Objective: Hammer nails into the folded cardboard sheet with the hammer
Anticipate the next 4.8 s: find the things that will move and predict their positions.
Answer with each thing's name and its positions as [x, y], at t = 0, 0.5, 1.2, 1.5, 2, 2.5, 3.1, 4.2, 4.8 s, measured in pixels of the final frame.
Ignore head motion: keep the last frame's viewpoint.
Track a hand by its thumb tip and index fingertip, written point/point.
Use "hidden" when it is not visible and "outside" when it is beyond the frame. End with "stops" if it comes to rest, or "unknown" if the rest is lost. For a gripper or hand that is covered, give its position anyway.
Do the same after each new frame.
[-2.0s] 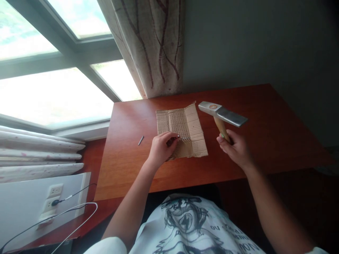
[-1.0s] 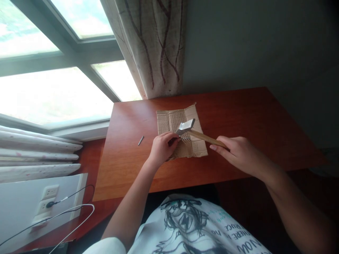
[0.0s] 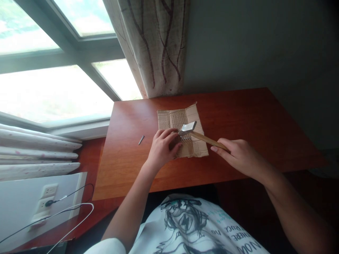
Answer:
wooden-handled hammer: [202, 138] [201, 140] [199, 140] [206, 136] [264, 125] [258, 127] [250, 133] [242, 135] [245, 135]
small steel nail: [141, 140] [141, 140] [141, 140] [141, 140] [141, 140] [142, 137] [143, 137] [146, 135] [162, 132]
left hand: [180, 143]/[180, 136] [180, 143]/[180, 137] [180, 143]/[180, 137] [180, 143]/[180, 135] [147, 135]/[147, 129] [140, 139]/[140, 139] [141, 138]/[141, 140] [145, 136]/[144, 139] [165, 137]/[161, 135]
right hand: [213, 149]/[224, 155] [211, 150]/[222, 156] [209, 150]/[218, 156] [214, 148]/[223, 153] [236, 126]/[237, 139] [230, 127]/[230, 139] [226, 130]/[226, 141] [221, 131]/[223, 141] [222, 131]/[224, 141]

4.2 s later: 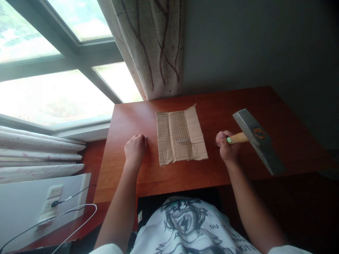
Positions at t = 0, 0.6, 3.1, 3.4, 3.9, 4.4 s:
wooden-handled hammer: [243, 138] [245, 138] [220, 133] [200, 136] [198, 141] [200, 139]
small steel nail: [146, 138] [160, 136] [176, 141] stops
left hand: [145, 139]/[144, 142] [163, 140]/[160, 139] [175, 143]/[176, 142] stops
right hand: [220, 133]/[223, 143] [221, 134]/[224, 144] [211, 139]/[219, 144] [210, 146]/[219, 152] [210, 150]/[223, 156] [212, 149]/[222, 155]

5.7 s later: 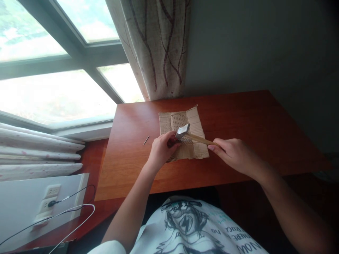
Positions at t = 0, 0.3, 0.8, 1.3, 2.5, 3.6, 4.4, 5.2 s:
wooden-handled hammer: [199, 139] [198, 140] [202, 137] [243, 127] [250, 125] [252, 128] [230, 124] [201, 137]
small steel nail: [146, 140] [146, 140] [146, 140] [146, 140] [147, 138] [175, 139] stops
left hand: [178, 145]/[177, 140] [178, 145]/[177, 140] [178, 145]/[178, 138] [173, 140]/[175, 137] [146, 140]/[146, 141] [174, 141]/[175, 140] stops
right hand: [210, 147]/[220, 154] [209, 147]/[220, 154] [214, 146]/[225, 154] [227, 131]/[230, 142] [228, 125]/[228, 138] [229, 126]/[229, 138] [217, 132]/[222, 139] [210, 146]/[220, 152]

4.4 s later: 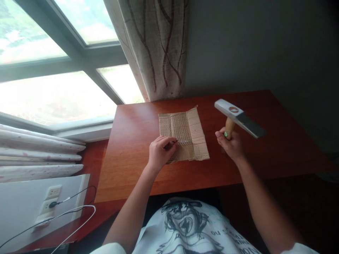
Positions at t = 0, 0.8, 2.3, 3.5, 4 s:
wooden-handled hammer: [230, 125] [201, 139] [197, 142] [199, 141] [196, 142]
right hand: [217, 133]/[222, 140] [210, 147]/[220, 154] [207, 150]/[217, 157] [210, 149]/[219, 157] [207, 149]/[216, 157]

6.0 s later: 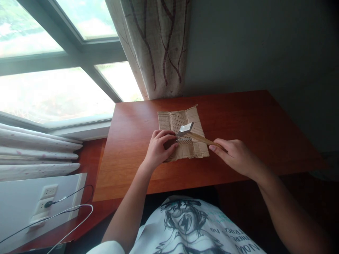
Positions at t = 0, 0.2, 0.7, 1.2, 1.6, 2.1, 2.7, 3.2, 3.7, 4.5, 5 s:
wooden-handled hammer: [200, 138] [200, 138] [196, 144] [217, 128] [220, 129] [212, 129] [205, 127] [204, 126] [204, 126] [208, 136] [208, 136]
left hand: [177, 143]/[177, 140] [177, 144]/[177, 140] [176, 144]/[176, 141] [177, 143]/[177, 140] [177, 144]/[177, 140] [177, 144]/[177, 140] [176, 144]/[177, 140] [177, 144]/[177, 140] [177, 144]/[177, 140] [177, 144]/[177, 139] [163, 138]/[158, 128]
right hand: [211, 147]/[221, 156] [211, 147]/[220, 156] [206, 151]/[214, 158] [223, 142]/[225, 137] [219, 138]/[222, 131] [213, 138]/[215, 131] [208, 137]/[208, 130] [207, 135]/[207, 128] [208, 134]/[207, 127] [207, 134]/[207, 127] [210, 132]/[203, 129]

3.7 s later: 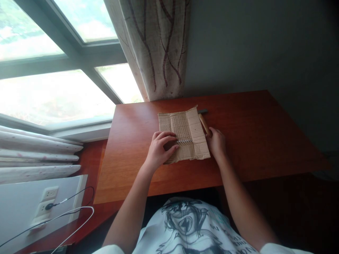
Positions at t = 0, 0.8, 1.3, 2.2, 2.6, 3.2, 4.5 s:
wooden-handled hammer: [204, 126] [208, 136] stops
folded cardboard sheet: [183, 134] [183, 134] [183, 134] [195, 126] [225, 110] [221, 111] [221, 111]
left hand: [177, 145]/[178, 141] [178, 145]/[178, 141] [163, 139]/[158, 129] [183, 135]/[183, 133] [213, 118]/[213, 118] [198, 118]/[197, 116] [182, 132]/[186, 128]
right hand: [209, 134]/[207, 127] [208, 135]/[207, 128] [211, 133]/[204, 130] [221, 128]/[211, 129] [248, 109]/[238, 113] [262, 120]/[253, 124] [176, 127]/[178, 139]

